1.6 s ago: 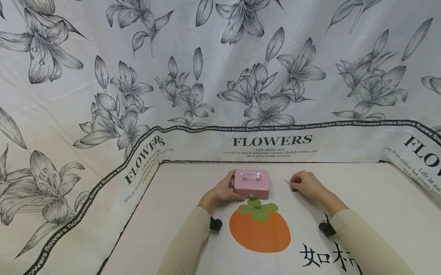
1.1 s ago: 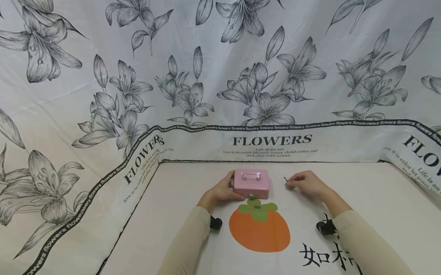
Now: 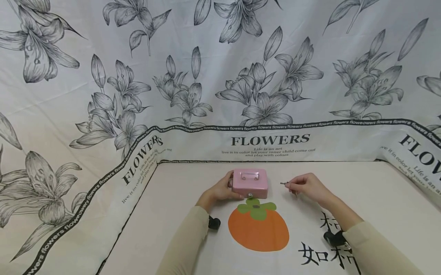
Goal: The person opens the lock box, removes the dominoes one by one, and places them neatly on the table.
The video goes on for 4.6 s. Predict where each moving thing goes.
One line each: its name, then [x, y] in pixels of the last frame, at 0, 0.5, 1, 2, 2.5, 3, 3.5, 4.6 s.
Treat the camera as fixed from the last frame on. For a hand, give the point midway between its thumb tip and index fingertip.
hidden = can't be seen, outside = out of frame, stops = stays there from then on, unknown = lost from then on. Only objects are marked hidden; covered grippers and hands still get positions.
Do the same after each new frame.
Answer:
small silver keys on a ring: [286, 184] [284, 189] [278, 193] [264, 196] [259, 196] [255, 195] [253, 192] [250, 194]
right hand: [292, 186] [290, 191] [285, 195] [271, 197] [267, 197] [263, 196] [261, 195] [258, 198]

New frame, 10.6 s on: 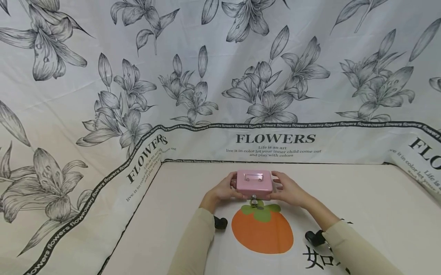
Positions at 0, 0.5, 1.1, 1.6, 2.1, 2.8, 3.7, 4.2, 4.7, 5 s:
right hand: [275, 183] [271, 181] [271, 182] [271, 182] [271, 178] [272, 174] [275, 162] stops

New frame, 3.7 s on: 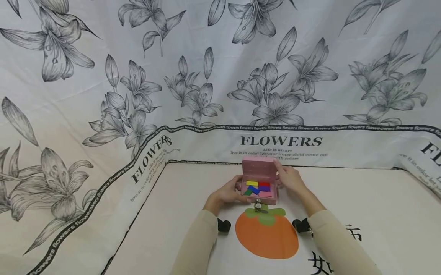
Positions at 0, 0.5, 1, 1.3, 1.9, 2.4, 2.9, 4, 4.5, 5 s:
right hand: [280, 165] [281, 164] [280, 165] [281, 165] [279, 175] [269, 182] [261, 187] [259, 191] stops

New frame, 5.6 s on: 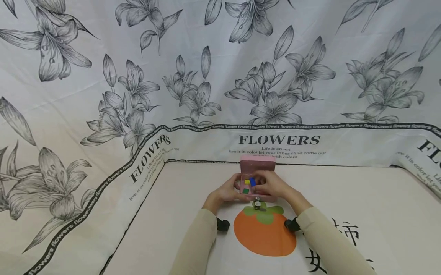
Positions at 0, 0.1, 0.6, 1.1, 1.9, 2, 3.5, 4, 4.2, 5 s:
blue domino: [253, 182] [253, 181] [254, 179] [261, 179] [277, 179] [279, 179] [284, 188] stops
right hand: [258, 183] [258, 182] [260, 180] [267, 180] [282, 181] [284, 181] [288, 190] stops

